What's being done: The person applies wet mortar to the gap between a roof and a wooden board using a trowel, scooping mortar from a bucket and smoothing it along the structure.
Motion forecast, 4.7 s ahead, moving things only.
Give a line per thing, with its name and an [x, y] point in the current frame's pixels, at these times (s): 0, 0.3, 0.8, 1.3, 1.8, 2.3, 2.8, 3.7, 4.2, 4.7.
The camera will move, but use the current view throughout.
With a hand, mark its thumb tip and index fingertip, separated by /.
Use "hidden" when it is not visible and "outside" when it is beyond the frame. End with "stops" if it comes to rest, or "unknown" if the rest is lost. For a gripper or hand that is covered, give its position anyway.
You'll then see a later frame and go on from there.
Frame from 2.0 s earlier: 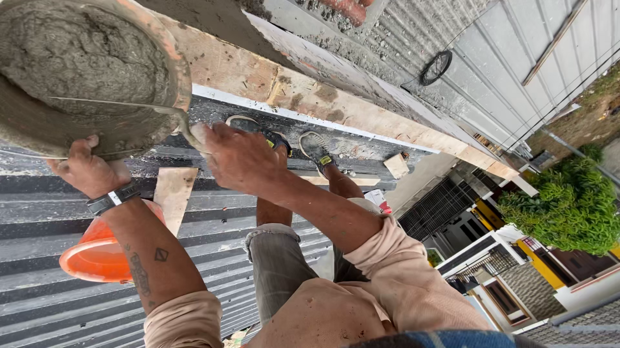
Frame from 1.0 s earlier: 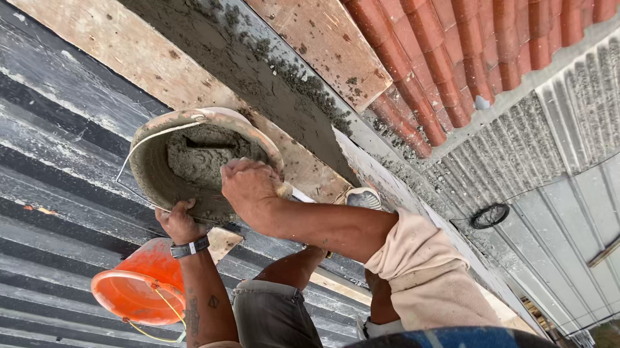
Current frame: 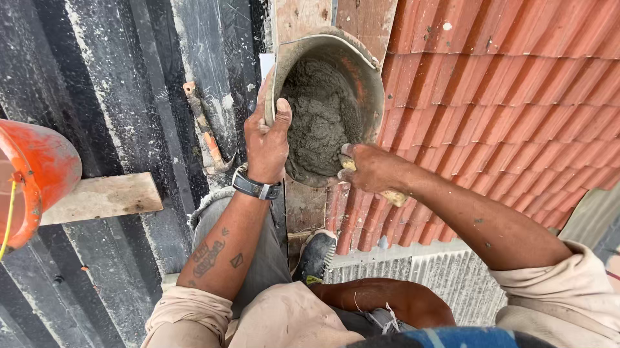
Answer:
grey mortar bucket: [325, 108] [324, 118] [319, 104] [329, 118] [196, 65] [208, 83] [188, 77] [159, 11] stops
wooden-handled trowel: [347, 159] [339, 153] [394, 102] [363, 155] [261, 83] [244, 126] [235, 113] [389, 34] [402, 45] [346, 33]
left hand: [286, 100]/[276, 76] [279, 109]/[279, 91] [277, 102]/[272, 77] [282, 139]/[270, 97] [153, 110]/[123, 63] [155, 94]/[133, 62] [104, 77]/[96, 64] outside outside outside
right hand: [344, 175]/[355, 166] [362, 143]/[351, 164] [413, 132]/[427, 134] [359, 173]/[366, 161] [290, 105]/[283, 94] [243, 141]/[251, 130] [234, 132]/[240, 130] [385, 46]/[381, 40] [377, 50]/[383, 49] [346, 50]/[351, 43]

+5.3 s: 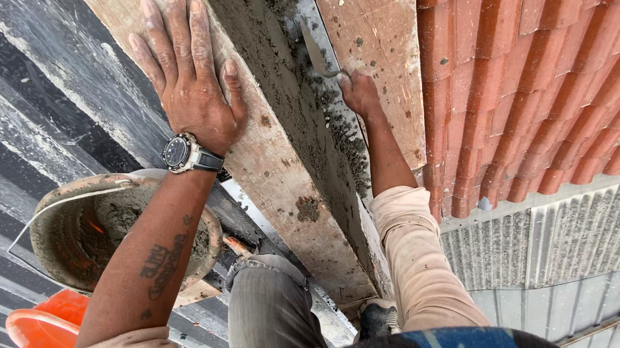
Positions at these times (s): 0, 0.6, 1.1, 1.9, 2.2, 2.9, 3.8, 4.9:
wooden-handled trowel: [331, 72] [354, 106] [369, 161] [354, 134] [312, 41] [306, 90] [323, 109] [329, 66]
right hand: [343, 81]/[343, 76] [375, 125]/[368, 114] [374, 170]/[374, 163] [357, 154]/[363, 146] [324, 58]/[329, 47] [316, 90]/[321, 105] [331, 121]/[335, 116] [346, 90]/[347, 82]

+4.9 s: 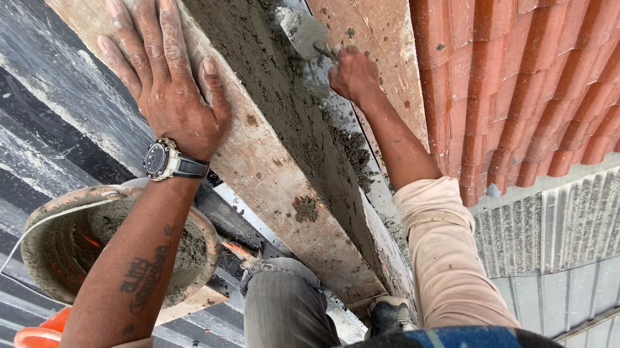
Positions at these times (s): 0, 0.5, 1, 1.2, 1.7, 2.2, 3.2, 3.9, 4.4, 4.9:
wooden-handled trowel: [323, 47] [308, 47] [318, 106] [340, 142] [323, 44] [329, 105] [310, 98] outside [329, 97] [409, 96]
left hand: [209, 63]/[169, 12] [207, 59]/[166, 8] [214, 66]/[186, 27] [211, 69]/[178, 25] [208, 63]/[175, 25] [205, 68]/[166, 24] [206, 62]/[163, 7] [209, 62]/[169, 12] [209, 58]/[163, 8] [233, 52]/outside
right hand: [342, 71]/[343, 62] [326, 56]/[335, 57] [325, 108]/[324, 115] [344, 135]/[344, 139] [334, 73]/[342, 63] [337, 90]/[337, 106] [318, 98]/[316, 109] outside [330, 116]/[332, 108] [370, 113]/[384, 105]

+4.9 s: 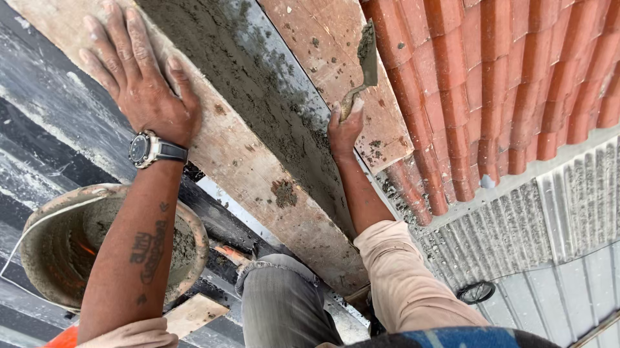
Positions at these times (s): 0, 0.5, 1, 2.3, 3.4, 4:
wooden-handled trowel: [364, 83] [351, 96] [353, 68] [377, 65] [378, 51] [382, 74]
left hand: [171, 57]/[131, 12] [155, 67]/[111, 31] [166, 71]/[125, 41] [140, 83]/[103, 42] [157, 94]/[137, 68] [156, 100]/[154, 95]
right hand: [332, 107]/[344, 97] [346, 127]/[354, 116] [362, 102]/[365, 90] [378, 88]/[382, 87] [398, 86]/[396, 69] [392, 98]/[396, 93]

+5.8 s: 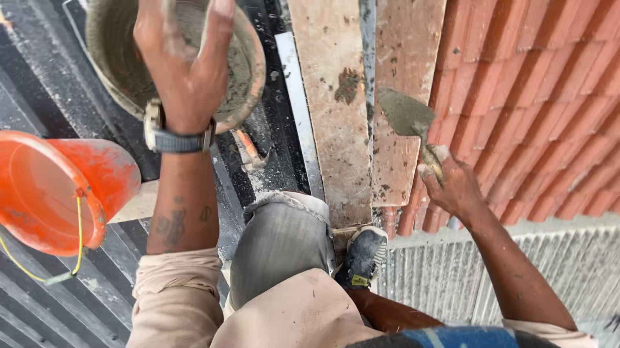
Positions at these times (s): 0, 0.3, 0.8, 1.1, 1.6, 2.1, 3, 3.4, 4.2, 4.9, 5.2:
grey mortar bucket: [176, 53] [180, 73] [183, 72] [143, 17] stops
wooden-handled trowel: [422, 137] [257, 62] [210, 104] [206, 82] outside outside [374, 43] [364, 68] [357, 44] [367, 14] [368, 21]
left hand: [233, 12]/outside [112, 113]/[80, 106] [108, 134]/[95, 105] [55, 160]/[20, 118] outside outside outside outside outside outside outside
right hand: [422, 169]/[431, 146] [280, 87]/[282, 72] [218, 118]/[223, 105] [212, 99]/[225, 96] [394, 38]/[392, 14] [490, 15]/outside [389, 43]/[386, 45] [377, 66]/[377, 76] [371, 46]/[368, 52] [382, 15]/[380, 30] [381, 27]/[385, 37]

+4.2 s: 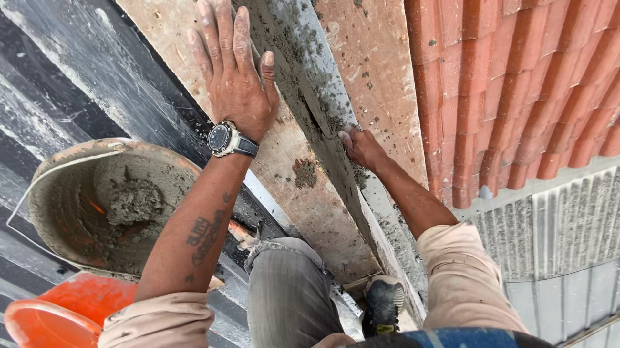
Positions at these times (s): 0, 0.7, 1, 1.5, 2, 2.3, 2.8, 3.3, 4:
grey mortar bucket: [118, 209] [118, 209] [118, 209] [118, 209] [162, 227] [160, 227] [130, 232] stops
wooden-handled trowel: [331, 130] [336, 85] [335, 116] [342, 210] [194, 232] [207, 246] [240, 274] [476, 186] [359, 147]
left hand: [269, 51]/[243, 11] [285, 46]/outside [276, 50]/[252, 1] [187, 148]/[146, 113] [107, 309]/[99, 278] [117, 304]/[111, 269] outside [277, 134]/[248, 95] [280, 130]/[248, 93]
right hand: [345, 132]/[345, 132] [351, 83]/[353, 94] [348, 121]/[356, 122] [369, 229]/[364, 210] [214, 240]/[220, 232] [222, 261]/[224, 242] [260, 305]/[242, 290] [467, 187]/[464, 171] [362, 156]/[367, 144]

